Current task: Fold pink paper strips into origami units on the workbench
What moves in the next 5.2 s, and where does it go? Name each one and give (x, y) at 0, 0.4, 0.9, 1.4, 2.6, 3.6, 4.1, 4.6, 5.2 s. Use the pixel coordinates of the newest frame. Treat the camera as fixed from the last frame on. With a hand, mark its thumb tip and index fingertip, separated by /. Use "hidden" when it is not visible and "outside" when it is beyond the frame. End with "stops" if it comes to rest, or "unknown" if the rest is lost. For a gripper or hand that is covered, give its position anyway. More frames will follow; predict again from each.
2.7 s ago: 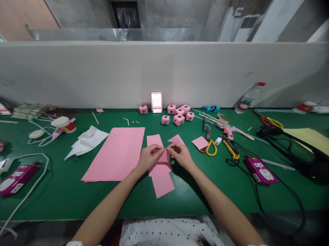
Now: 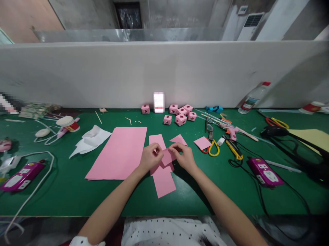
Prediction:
small pink paper square: (168, 156) (172, 148) (167, 156) (164, 150) (178, 145) (166, 156) (165, 151) (166, 155) (170, 148)
left hand: (160, 152)/(161, 155) (162, 147)/(162, 142) (166, 153)/(168, 153) (159, 146)/(161, 149) (156, 148)/(157, 149) (165, 153)/(167, 153) (161, 150)/(163, 150) (163, 152)/(166, 152) (158, 146)/(160, 145)
right hand: (171, 148)/(169, 150) (177, 142)/(176, 144) (170, 152)/(167, 152) (179, 143)/(178, 144) (183, 140)/(181, 143) (170, 152)/(168, 152) (176, 145)/(174, 143) (169, 152)/(167, 152) (178, 143)/(175, 144)

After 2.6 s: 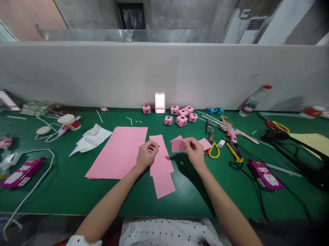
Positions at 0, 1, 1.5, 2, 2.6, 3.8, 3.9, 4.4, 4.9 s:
small pink paper square: (179, 146) (166, 157) (166, 151) (166, 156) (171, 148) (167, 153) (166, 155) (167, 156) (168, 152)
left hand: (157, 148)/(158, 150) (165, 153)/(167, 154) (162, 150)/(163, 151) (164, 152)/(166, 153) (159, 147)/(161, 146) (163, 150)/(165, 149) (163, 152)/(165, 151) (163, 152)/(164, 153) (158, 148)/(159, 149)
right hand: (184, 141)/(181, 144) (170, 153)/(168, 152) (177, 146)/(175, 144) (170, 152)/(167, 153) (179, 144)/(176, 145) (173, 149)/(170, 149) (170, 151)/(167, 151) (171, 152)/(167, 153) (175, 147)/(173, 148)

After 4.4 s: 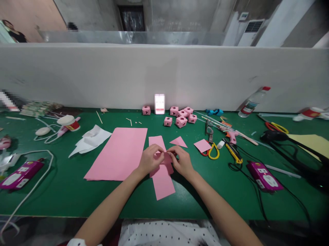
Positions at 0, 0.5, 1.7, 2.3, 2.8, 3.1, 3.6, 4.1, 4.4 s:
small pink paper square: (166, 157) (167, 153) (166, 157) (168, 153) (169, 152) (167, 153) (167, 151) (165, 148) (165, 148)
left hand: (162, 153)/(163, 154) (157, 149)/(159, 150) (165, 154)/(165, 156) (165, 154)/(165, 155) (164, 152)/(165, 153) (163, 152)/(165, 151) (164, 152)/(166, 148) (164, 150)/(160, 138) (163, 150)/(160, 139)
right hand: (170, 153)/(167, 154) (174, 148)/(172, 149) (171, 153)/(168, 153) (175, 150)/(172, 150) (177, 148)/(174, 149) (173, 148)/(172, 153) (170, 149)/(169, 149) (169, 150)/(169, 151) (169, 151)/(168, 146)

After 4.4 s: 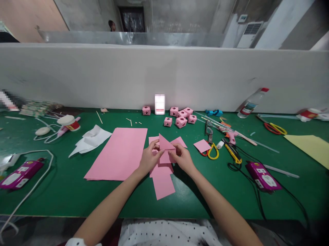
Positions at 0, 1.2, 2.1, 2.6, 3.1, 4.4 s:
small pink paper square: (166, 148) (164, 154) (166, 160) stops
left hand: (163, 150)/(160, 139) (160, 148)/(163, 145) (166, 152)/(164, 148) (165, 153)/(164, 148) (166, 152)/(166, 154) (165, 153)/(166, 155)
right hand: (169, 151)/(168, 146) (172, 152)/(168, 149) (171, 152)/(166, 153) (171, 150)/(168, 147) (170, 151)/(170, 153) (169, 153)/(167, 154)

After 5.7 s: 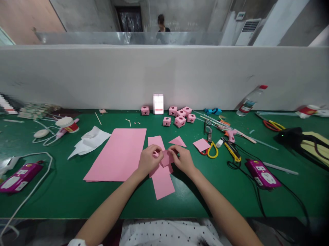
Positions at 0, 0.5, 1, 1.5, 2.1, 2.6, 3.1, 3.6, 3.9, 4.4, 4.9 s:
small pink paper square: (166, 158) (166, 156) (166, 157) (167, 156) (165, 157) (165, 159) (173, 147) (165, 152) (162, 160) (165, 161) (166, 162)
left hand: (161, 152)/(162, 154) (163, 150)/(164, 149) (165, 153)/(166, 154) (164, 152)/(164, 153) (162, 150)/(163, 150) (159, 153)/(162, 154) (164, 154)/(165, 143) (160, 149)/(161, 138) (158, 152)/(162, 148) (162, 154)/(163, 150) (161, 153)/(160, 143)
right hand: (171, 151)/(167, 152) (172, 149)/(170, 150) (172, 151)/(169, 151) (175, 149)/(172, 149) (169, 151)/(167, 150) (170, 153)/(167, 153) (180, 142)/(178, 141) (171, 149)/(169, 147) (166, 154)/(164, 152) (171, 153)/(169, 152) (169, 156)/(169, 154)

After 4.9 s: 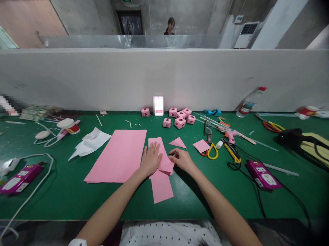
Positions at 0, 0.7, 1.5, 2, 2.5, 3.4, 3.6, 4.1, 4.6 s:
small pink paper square: (166, 163) (166, 165) (174, 160) (174, 149) (171, 148) (184, 138) (179, 142) stops
right hand: (170, 157)/(170, 155) (171, 159)/(170, 158) (179, 156)/(177, 152) (180, 146)/(179, 142) (171, 154)/(171, 143) (188, 139)/(189, 134) (185, 141)/(183, 139) (186, 143)/(181, 140) (163, 158)/(166, 150)

